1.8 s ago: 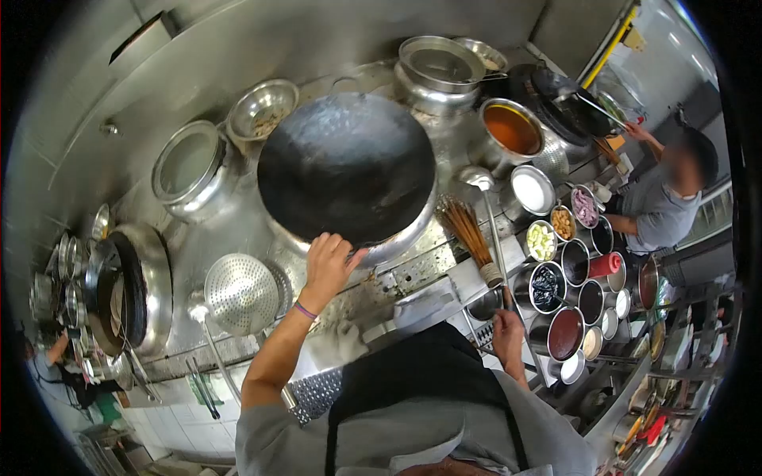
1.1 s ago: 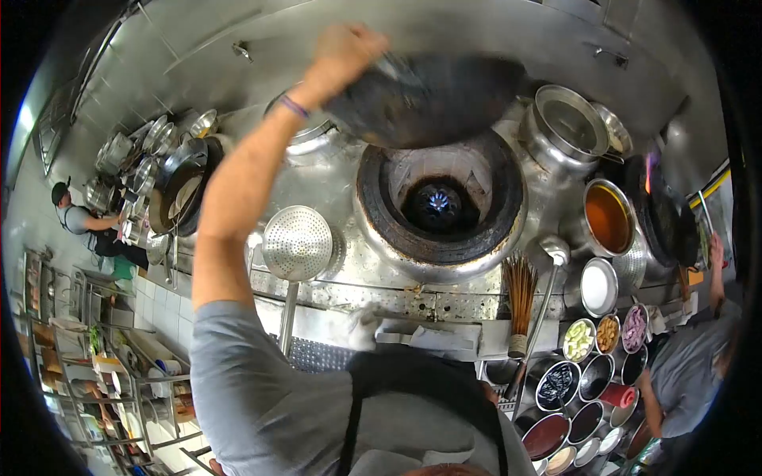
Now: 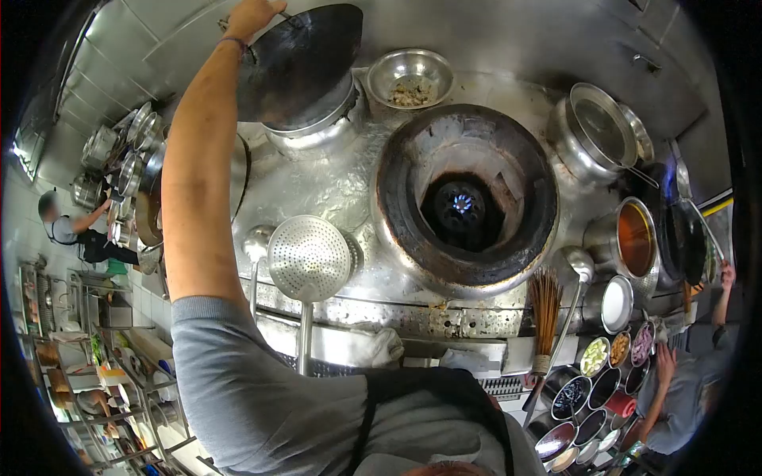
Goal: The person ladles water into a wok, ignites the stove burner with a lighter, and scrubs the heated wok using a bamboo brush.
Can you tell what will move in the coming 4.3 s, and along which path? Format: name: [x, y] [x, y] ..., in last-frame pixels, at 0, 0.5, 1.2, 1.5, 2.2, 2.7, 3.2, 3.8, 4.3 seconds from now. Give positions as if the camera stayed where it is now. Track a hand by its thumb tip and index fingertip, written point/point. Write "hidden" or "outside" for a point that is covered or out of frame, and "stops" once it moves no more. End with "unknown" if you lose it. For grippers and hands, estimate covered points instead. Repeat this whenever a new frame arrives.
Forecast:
black two-handled wok: [298, 67] [313, 71] [295, 67] [296, 46] [510, 167] [482, 202] stops
left hand: [279, 7]/[263, 16] [316, 13]/[297, 14] outside outside [486, 141]/[458, 140] [421, 269]/[402, 271] [410, 259]/[420, 247] [406, 257]/[413, 246] [411, 254]/[412, 251]
right hand: [470, 393]/[468, 385] [469, 395]/[466, 388] [473, 398]/[466, 389] [466, 399]/[464, 389] [466, 399]/[466, 389] [470, 399]/[471, 389] [481, 398]/[484, 389] [482, 394]/[487, 384] [489, 383]/[492, 380]

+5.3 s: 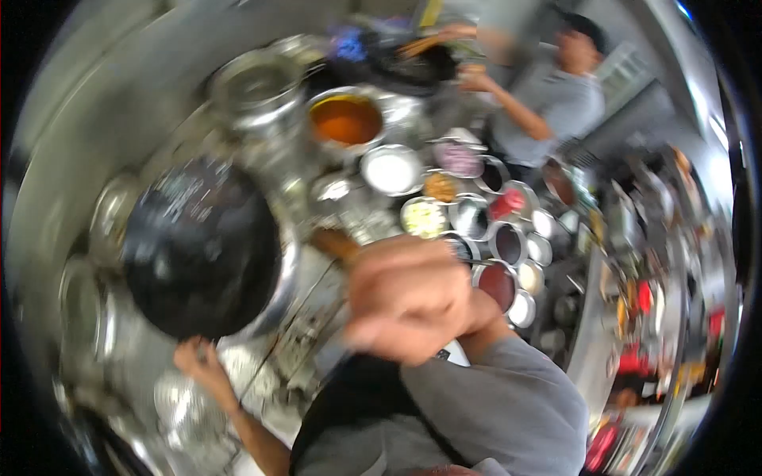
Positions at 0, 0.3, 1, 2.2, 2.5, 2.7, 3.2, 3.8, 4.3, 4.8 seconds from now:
long steel ladle with dark wooden handle: [364, 223] [364, 223] [364, 223] [366, 227] [365, 217] [360, 207] [316, 192] [317, 133] [114, 281] [97, 315]
left hand: [206, 344]/[200, 340] [208, 336]/[204, 345] [216, 348]/[213, 362] [123, 189]/[124, 182] [134, 184]/[134, 177] [134, 184]/[135, 177] [142, 177]/[140, 171] [74, 242]/[62, 220] outside outside
right hand: [347, 337]/[371, 325] [374, 270]/[387, 273] [410, 292]/[410, 278] [403, 290]/[408, 273] [409, 283]/[414, 277] [410, 288]/[413, 284] [367, 272]/[372, 272] [357, 255]/[356, 244] [125, 324]/[135, 326] [92, 337]/[98, 337]

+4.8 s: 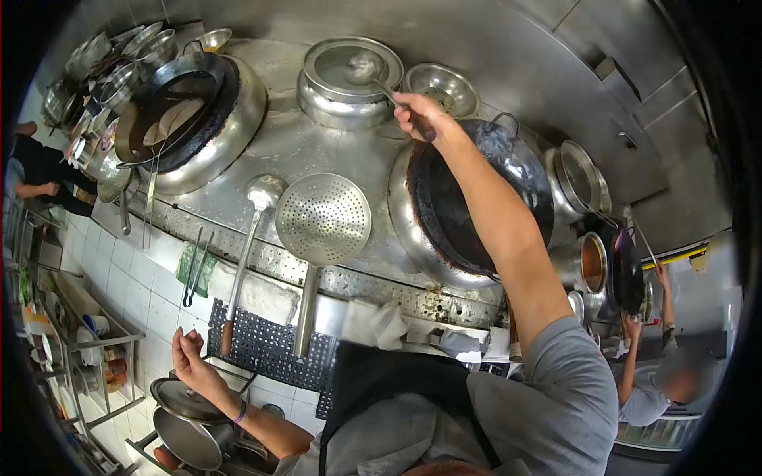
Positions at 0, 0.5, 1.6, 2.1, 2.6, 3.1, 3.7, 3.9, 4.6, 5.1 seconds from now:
long steel ladle with dark wooden handle: [388, 95] [454, 106] [556, 320] [563, 334] [562, 340] [562, 344] [560, 344] [557, 346] [552, 341] [571, 297]
left hand: [182, 339]/[180, 327] [204, 297]/[202, 284] [341, 302]/[338, 286] [372, 302]/[369, 288] [372, 304]/[370, 290] [381, 301]/[379, 288] [391, 297]/[391, 284] [386, 297]/[384, 283] [383, 290]/[382, 278] [338, 279]/[338, 266]
right hand: [394, 98]/[400, 107] [483, 112]/[470, 117] [580, 357]/[569, 348] [583, 377]/[574, 366] [579, 385]/[569, 372] [574, 393]/[566, 381] [570, 397]/[562, 383] [567, 398]/[560, 383] [553, 404]/[555, 377] [577, 367]/[574, 343]

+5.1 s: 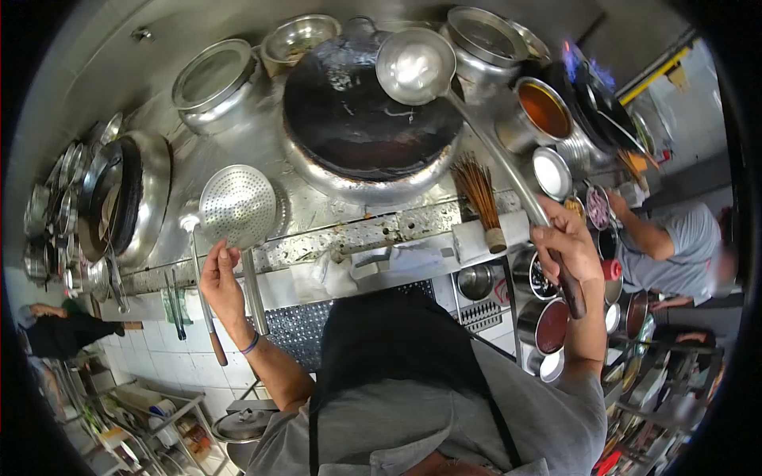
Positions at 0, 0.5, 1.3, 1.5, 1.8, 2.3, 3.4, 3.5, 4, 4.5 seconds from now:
long steel ladle with dark wooden handle: [492, 146] [251, 61] [269, 70] [353, 96] [454, 177] [517, 218] [500, 216] [493, 213] [354, 90] [221, 86]
left hand: [222, 251]/[223, 241] [185, 313]/[186, 304] [186, 287]/[188, 279] [201, 260]/[203, 251] [228, 238]/[229, 229] [257, 237]/[259, 225] [260, 248]/[262, 238] [258, 244]/[260, 234] [211, 259]/[214, 251] [193, 335]/[194, 328]
right hand: [539, 233]/[523, 201] [270, 83]/[272, 83] [295, 68]/[293, 78] [406, 110]/[388, 115] [522, 234]/[494, 221] [550, 284]/[533, 255] [543, 298]/[528, 266] [538, 298]/[526, 263] [402, 146]/[390, 118] [234, 104]/[236, 102]

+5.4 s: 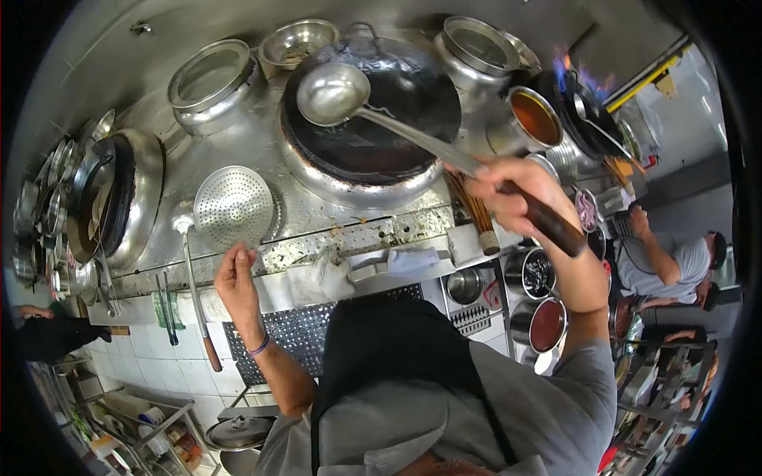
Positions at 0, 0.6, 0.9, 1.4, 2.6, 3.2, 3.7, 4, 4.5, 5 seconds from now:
long steel ladle with dark wooden handle: [425, 142] [525, 221] [535, 224] [529, 225] [529, 215] [525, 223] [521, 227] [529, 228] [519, 229] [523, 226]
left hand: [241, 252]/[243, 243] [367, 226]/[366, 211] [429, 180]/[427, 161] [426, 177]/[424, 169] [430, 166]/[419, 168] [432, 172]/[418, 172] [423, 172]/[411, 172] [427, 172]/[429, 165] [424, 176]/[422, 170] [424, 172]/[418, 170]
right hand: [485, 167]/[461, 168] [551, 273]/[535, 256] [556, 273]/[541, 255] [559, 285]/[539, 262] [557, 281]/[539, 257] [552, 291]/[533, 265] [549, 293]/[530, 266] [551, 296]/[534, 272] [542, 303]/[532, 268] [546, 307]/[539, 272]

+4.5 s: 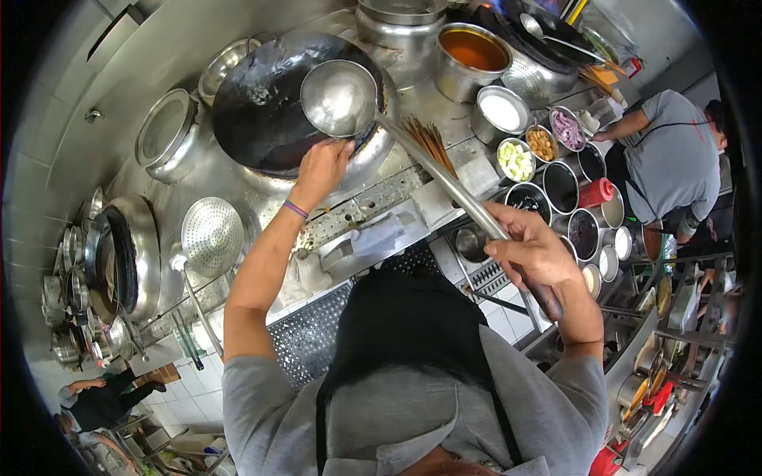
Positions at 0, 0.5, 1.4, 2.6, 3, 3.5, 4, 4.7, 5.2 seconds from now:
long steel ladle with dark wooden handle: [435, 170] [448, 165] [185, 126] [244, 90] [413, 140] [458, 161] [440, 167] [425, 174] [411, 186]
left hand: [347, 150]/[346, 144] [351, 145]/[346, 145] [361, 149]/[359, 148] [368, 150]/[363, 149] [349, 148]/[348, 144] [318, 166]/[320, 158] [329, 160]/[327, 155] [337, 151]/[329, 157] [309, 171]/[310, 159]
right hand: [491, 251]/[472, 211] [504, 253]/[488, 212] [207, 134]/[211, 129] [287, 97]/[279, 101] [478, 188]/[455, 170] [510, 217]/[485, 203] [503, 230]/[472, 206] [487, 253]/[463, 212] [479, 271]/[460, 225]

